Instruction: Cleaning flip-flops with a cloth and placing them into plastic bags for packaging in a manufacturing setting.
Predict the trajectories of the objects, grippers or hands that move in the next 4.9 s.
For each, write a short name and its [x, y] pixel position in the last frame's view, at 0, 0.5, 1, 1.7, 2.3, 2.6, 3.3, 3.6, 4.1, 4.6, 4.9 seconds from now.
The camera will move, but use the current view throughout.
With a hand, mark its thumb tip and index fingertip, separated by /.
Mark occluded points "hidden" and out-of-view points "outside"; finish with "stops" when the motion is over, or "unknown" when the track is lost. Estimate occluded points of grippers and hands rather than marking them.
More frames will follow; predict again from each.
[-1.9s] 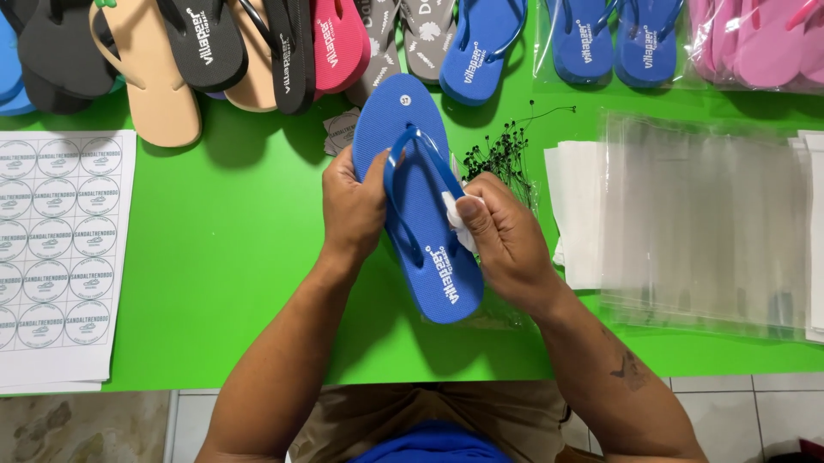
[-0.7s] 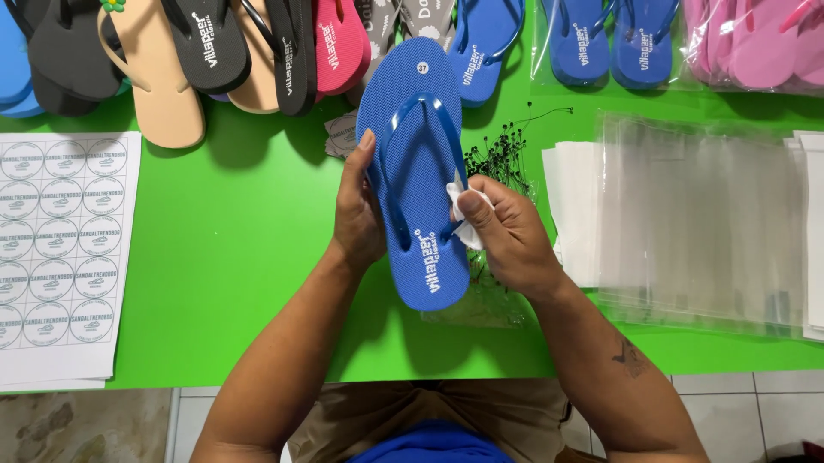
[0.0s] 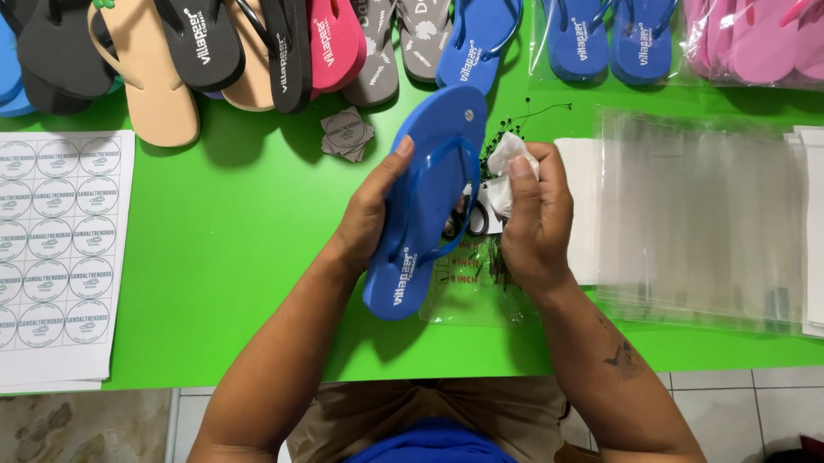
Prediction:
blue flip-flop: [422, 203] [429, 233] [412, 209] [422, 190] [388, 171] [366, 206] [300, 235] [304, 233] [315, 245] [292, 224] [292, 224]
blue flip-flop: [480, 33] [480, 33] [480, 33] [480, 33] [480, 33] [480, 33] [480, 33] [480, 33] [480, 33] [480, 33] [496, 23]
crumpled white cloth: [509, 167] [460, 199] [432, 209] [427, 230] [475, 179] [485, 171] [469, 182] [474, 182] [471, 179] [502, 182] [505, 184]
left hand: [411, 149]/[450, 154] [443, 168]/[465, 183] [402, 140]/[425, 138] [401, 142]/[436, 160] [359, 119]/[363, 140] [336, 146]/[342, 143] [295, 212]/[250, 149] [310, 224]/[285, 151] [306, 190]/[319, 130] [454, 86]/[422, 94] [467, 73]/[460, 90]
right hand: [520, 157]/[497, 166] [471, 184]/[466, 191] [415, 235]/[415, 218] [418, 221]/[417, 212] [473, 164]/[473, 167] [477, 160]/[478, 165] [468, 165]/[470, 170] [465, 167]/[468, 171] [461, 164]/[463, 169] [499, 152]/[489, 174] [489, 156]/[485, 180]

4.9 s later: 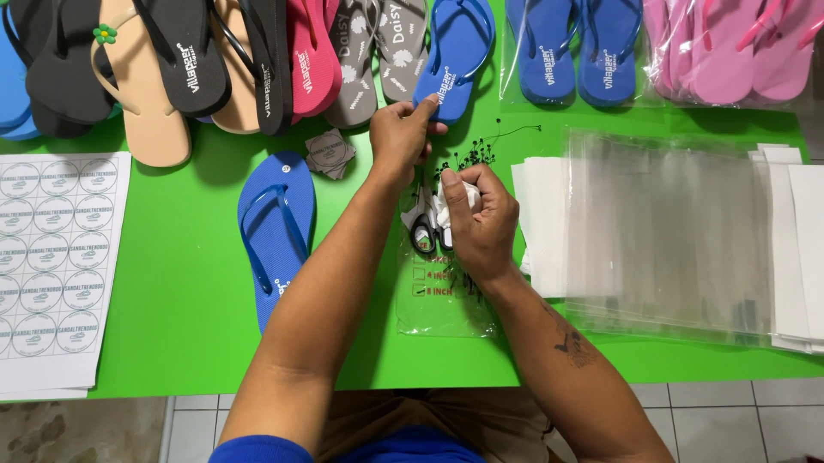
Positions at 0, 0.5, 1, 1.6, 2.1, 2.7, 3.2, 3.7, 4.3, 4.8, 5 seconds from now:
blue flip-flop: [456, 51] [476, 77] [390, 132] [379, 187] [404, 231] [402, 233] [368, 208] [365, 186] [347, 170] [381, 194] [393, 214]
crumpled white cloth: [463, 198] [486, 184] [438, 237] [483, 169] [467, 171] [457, 185] [442, 203] [448, 197] [412, 215] [437, 197] [450, 191]
left hand: [435, 96]/[431, 112] [433, 168]/[434, 170] [349, 129]/[367, 100] [380, 150]/[376, 146] [424, 198]/[421, 176] [418, 197]/[415, 169] [372, 153]/[366, 165] [340, 138]/[370, 149] [347, 167]/[344, 125] [381, 172]/[386, 131] [404, 180]/[413, 139]
right hand: [447, 172]/[446, 195] [463, 146]/[459, 148] [399, 226]/[408, 235] [475, 160]/[469, 153] [461, 169]/[473, 152] [444, 176]/[444, 175] [428, 191]/[428, 189] [439, 189]/[438, 184] [393, 209]/[410, 198] [426, 188]/[430, 185] [441, 181]/[444, 181]

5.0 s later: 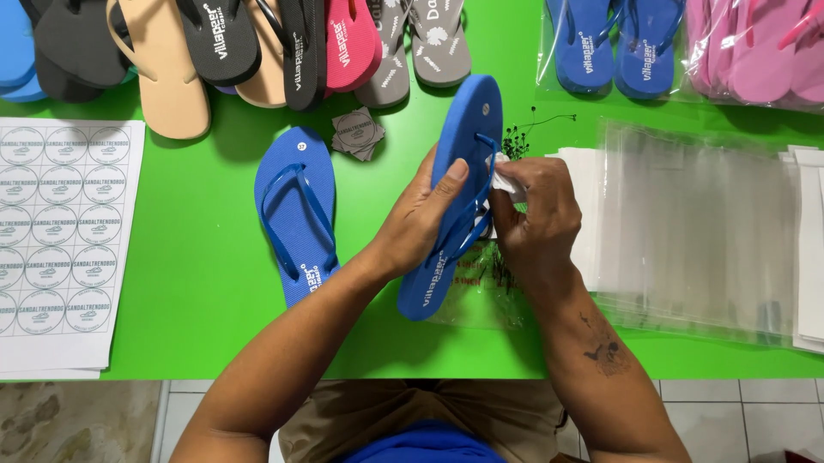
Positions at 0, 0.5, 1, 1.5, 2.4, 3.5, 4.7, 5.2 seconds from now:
blue flip-flop: [455, 199] [459, 206] [430, 182] [424, 179] [425, 181] [436, 191] [444, 184] [436, 179]
crumpled white cloth: [506, 179] [517, 164] [477, 205] [459, 211] [454, 219] [454, 216] [477, 194] [451, 222]
left hand: [465, 164]/[470, 121] [469, 171]/[481, 137] [415, 135]/[431, 117] [412, 137]/[438, 138] [413, 135]/[428, 118] [450, 142]/[460, 115] [441, 144]/[453, 105] [425, 135]/[442, 104]
right hand: [496, 168]/[500, 167] [514, 155]/[506, 141] [492, 193]/[468, 187] [474, 210]/[450, 191] [468, 216]/[445, 197] [448, 223]/[433, 216] [489, 214]/[469, 182] [442, 236]/[435, 222]

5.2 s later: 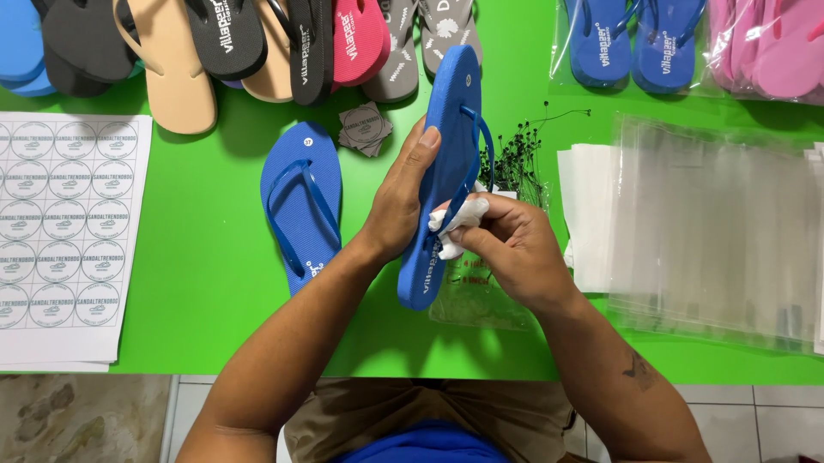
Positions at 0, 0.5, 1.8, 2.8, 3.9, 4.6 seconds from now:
blue flip-flop: [444, 177] [463, 188] [459, 198] [456, 196] [453, 205] [447, 189]
crumpled white cloth: [458, 221] [497, 184] [576, 159] [557, 149] [452, 165] [484, 103]
left hand: [433, 133]/[451, 100] [462, 157]/[471, 112] [466, 159]/[483, 135] [457, 148]/[480, 131] [490, 204]/[478, 176] [487, 182]/[478, 141]
right hand: [449, 236]/[443, 221] [502, 198]/[492, 175] [581, 145]/[580, 134] [539, 145]/[573, 114] [459, 165]/[448, 154] [485, 111]/[486, 105]

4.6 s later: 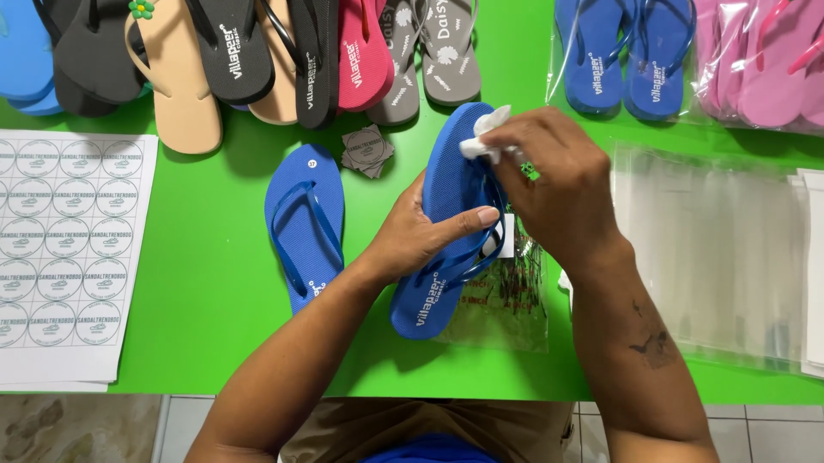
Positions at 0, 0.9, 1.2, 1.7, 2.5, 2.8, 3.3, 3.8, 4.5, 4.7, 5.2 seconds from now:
blue flip-flop: [451, 216] [448, 218] [451, 216] [446, 210] [442, 204] [442, 206] [438, 203] [435, 200] [420, 185] [423, 185] [418, 176]
crumpled white cloth: [488, 136] [475, 141] [510, 118] [504, 121] [473, 160] [495, 131] [509, 122] [486, 138] [431, 167] [423, 180] [428, 173]
left hand: [491, 212]/[481, 170] [492, 216]/[483, 148] [438, 166]/[465, 158] [423, 157]/[458, 142] [401, 146]/[464, 147] [401, 152]/[450, 140] [389, 142]/[448, 140] [390, 141]/[454, 138] [391, 156]/[437, 154] [393, 164]/[430, 162] [383, 142]/[442, 153]
right hand: [489, 144]/[490, 139] [472, 144]/[479, 135] [499, 121]/[521, 111] [496, 120]/[516, 125] [480, 167]/[482, 157] [488, 133]/[508, 133] [503, 124]/[522, 125] [479, 144]/[497, 138] [449, 174]/[436, 160] [427, 186]/[423, 174] [443, 174]/[433, 163]

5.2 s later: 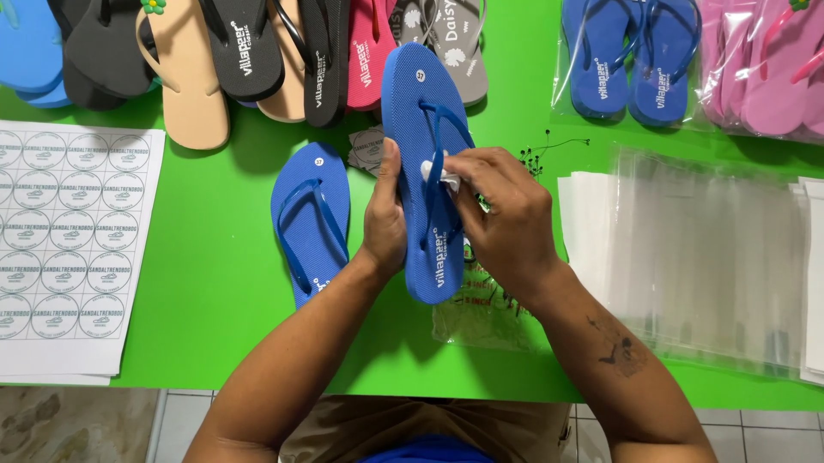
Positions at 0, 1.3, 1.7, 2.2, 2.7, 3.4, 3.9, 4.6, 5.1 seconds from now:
blue flip-flop: [429, 175] [448, 157] [429, 150] [418, 135] [410, 136] [398, 132] [414, 139] [422, 146] [427, 147]
crumpled white cloth: [439, 172] [453, 172] [429, 204] [406, 234] [434, 222] [433, 233] [476, 214] [445, 177] [494, 139]
left hand: [395, 141]/[454, 153] [412, 135]/[471, 153] [395, 132]/[445, 127] [390, 133]/[448, 139] [368, 133]/[435, 125] [365, 137]/[432, 132] [400, 157]/[450, 155] [426, 177]/[424, 182] [439, 187]/[454, 184]
right hand: [453, 174]/[444, 163] [466, 178]/[456, 164] [442, 213]/[428, 199] [423, 237]/[406, 231] [449, 224]/[436, 212] [450, 231]/[438, 226] [474, 231]/[468, 136] [457, 179]/[445, 163] [496, 142]/[495, 130]

